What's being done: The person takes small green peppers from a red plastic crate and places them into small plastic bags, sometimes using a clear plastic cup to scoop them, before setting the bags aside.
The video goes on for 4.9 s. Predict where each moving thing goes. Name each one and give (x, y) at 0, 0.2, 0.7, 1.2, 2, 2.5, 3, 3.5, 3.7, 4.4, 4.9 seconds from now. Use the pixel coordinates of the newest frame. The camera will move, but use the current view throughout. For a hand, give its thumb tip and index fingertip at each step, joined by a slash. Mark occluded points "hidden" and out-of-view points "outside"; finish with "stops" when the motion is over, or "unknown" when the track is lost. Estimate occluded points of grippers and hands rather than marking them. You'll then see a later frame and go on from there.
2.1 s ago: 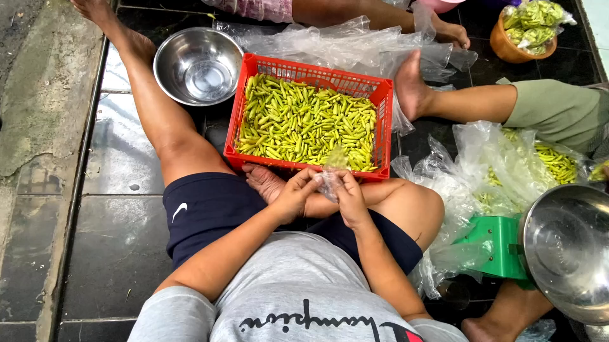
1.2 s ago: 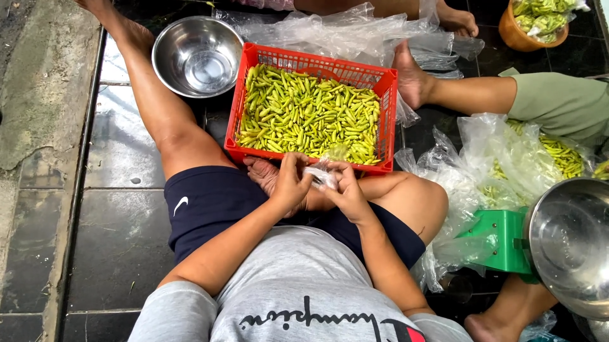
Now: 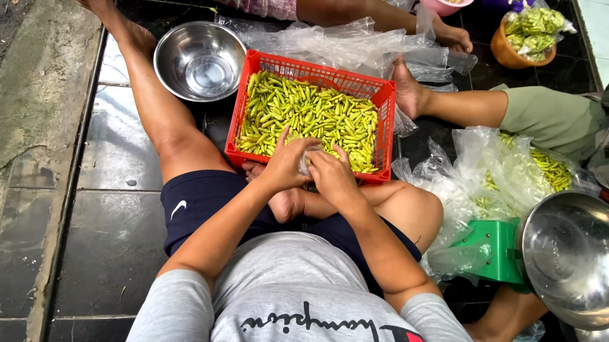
small clear plastic bag: (308, 161) (291, 137) (268, 120) (272, 120) (310, 132) (306, 128) (305, 127) (305, 124) (316, 139) (316, 147) (308, 139)
handful of small green peppers: hidden hidden hidden (300, 134) (318, 124) (307, 121) hidden hidden hidden hidden hidden
left hand: (317, 177)/(320, 140) (305, 147)/(288, 119) (284, 123)/(260, 104) (286, 125)/(265, 105) (323, 140)/(309, 114) (323, 138)/(301, 104) (318, 134)/(292, 99) (319, 132)/(303, 108) (318, 126)/(310, 124) (316, 139)/(312, 138) (300, 123)/(300, 124)
right hand: (308, 167)/(304, 154) (323, 127)/(320, 122) (273, 155)/(278, 125) (290, 154)/(296, 136) (322, 134)/(311, 118) (318, 121)/(305, 115) (323, 109)/(311, 108) (321, 147)/(336, 129) (291, 156)/(308, 134) (330, 141)/(329, 127) (311, 138)/(307, 117)

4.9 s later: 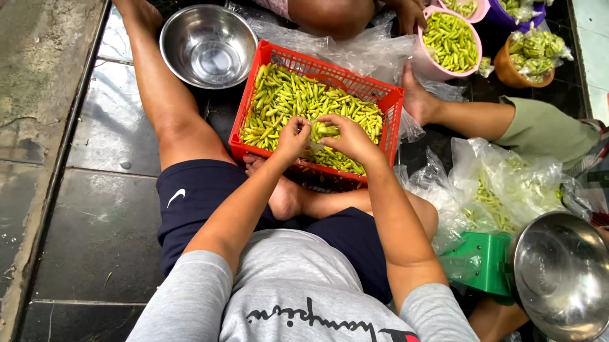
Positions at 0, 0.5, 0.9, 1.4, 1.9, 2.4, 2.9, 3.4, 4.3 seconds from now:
small clear plastic bag: (315, 141) (315, 142) (316, 140) (315, 142) (316, 135) (319, 133) (333, 123) (319, 138) (325, 132)
left hand: (308, 123)/(308, 124) (307, 121)/(307, 123) (311, 124)/(311, 125) (310, 124)/(309, 125) (306, 122)/(306, 123) (309, 124)/(304, 118) (322, 114)/(320, 101) (318, 128)/(316, 126) (317, 125)/(312, 123)
right hand: (320, 141)/(318, 119) (336, 136)/(324, 113) (322, 131)/(320, 122) (319, 132)/(322, 126) (325, 133)/(327, 120) (333, 131)/(338, 126) (347, 114)/(349, 107) (324, 134)/(321, 132) (315, 161)/(331, 145)

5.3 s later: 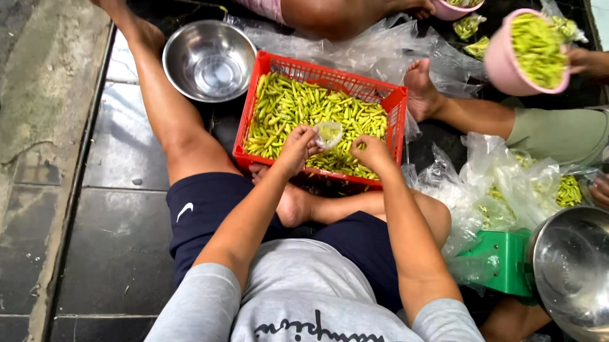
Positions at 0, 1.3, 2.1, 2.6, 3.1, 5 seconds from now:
small clear plastic bag: (327, 136) (324, 136) (327, 136) (327, 132) (343, 132) (343, 226)
left hand: (316, 128)/(313, 132) (318, 128)/(315, 130) (316, 126)/(314, 128) (320, 120)/(315, 122) (334, 114)/(327, 115) (333, 233)/(348, 211)
right hand: (352, 153)/(351, 148) (329, 140)/(322, 131) (338, 125)/(341, 119) (330, 128)/(330, 125) (364, 118)/(361, 112) (324, 195)/(321, 196)

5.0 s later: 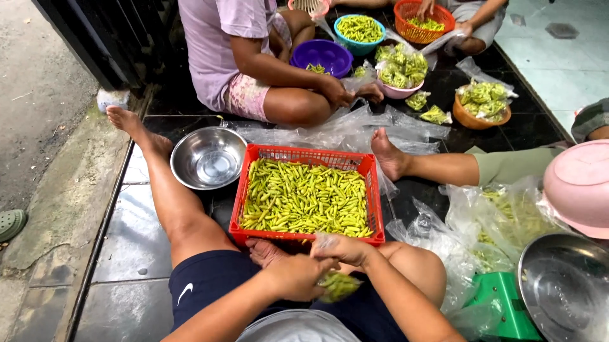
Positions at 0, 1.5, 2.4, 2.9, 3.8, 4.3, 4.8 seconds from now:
small clear plastic bag: (335, 280) (313, 269) (317, 264) (325, 263) (326, 254) (325, 254) (319, 268)
left hand: (324, 287)/(336, 264) (300, 255)/(284, 232) (310, 262)/(304, 230) (322, 264)/(317, 262) (324, 257)/(322, 245) (322, 265)/(321, 263) (321, 264)/(319, 265)
right hand: (314, 253)/(312, 255) (311, 270)/(305, 263) (315, 258)/(321, 261) (325, 259)/(329, 258) (325, 251)/(334, 254) (324, 260)/(319, 257) (320, 284)/(312, 257)

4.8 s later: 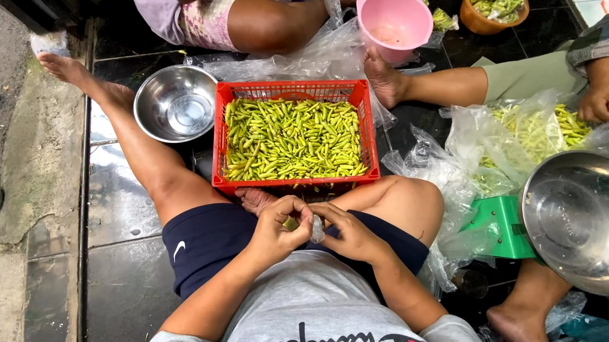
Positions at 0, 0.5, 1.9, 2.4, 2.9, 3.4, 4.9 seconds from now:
small clear plastic bag: (306, 226) (347, 187) (412, 26) (391, 38) stops
small clear plastic bag: hidden hidden hidden (392, 157) (380, 139) (357, 162) (296, 174)
left hand: (312, 216)/(310, 217) (286, 210)/(280, 190) (266, 222)/(264, 214) (268, 223)/(265, 214) (292, 218)/(290, 203) (316, 203)/(318, 201) (314, 208)/(309, 203)
right hand: (314, 234)/(302, 208) (358, 185)/(352, 172) (428, 65)/(442, 60) (394, 176)/(396, 172) (378, 128)/(406, 106) (371, 129)/(400, 109) (320, 205)/(319, 192)

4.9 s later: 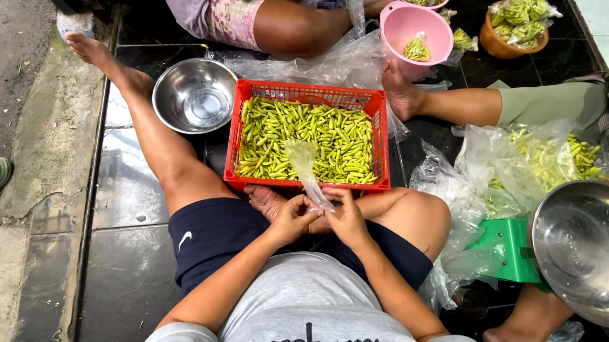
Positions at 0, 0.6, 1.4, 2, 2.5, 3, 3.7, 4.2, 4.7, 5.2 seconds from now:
small clear plastic bag: (306, 176) (312, 190) (324, 193) (318, 202) (318, 202) (317, 199) (324, 202) (325, 202) (318, 203) (323, 200)
left hand: (321, 212)/(316, 206) (313, 209)/(316, 200) (312, 208)/(309, 204) (314, 210)/(312, 202) (321, 215)/(313, 202) (312, 209)/(305, 198) (321, 209)/(318, 197) (320, 207)/(316, 201) (320, 203)/(311, 202) (321, 225)/(319, 183)
right hand: (328, 209)/(328, 196) (327, 203)/(327, 197) (325, 206)/(324, 207) (327, 203)/(330, 203) (327, 203)/(330, 204) (330, 206)/(331, 198) (328, 197)/(330, 199) (333, 212)/(332, 180) (326, 208)/(324, 205) (328, 209)/(328, 198)

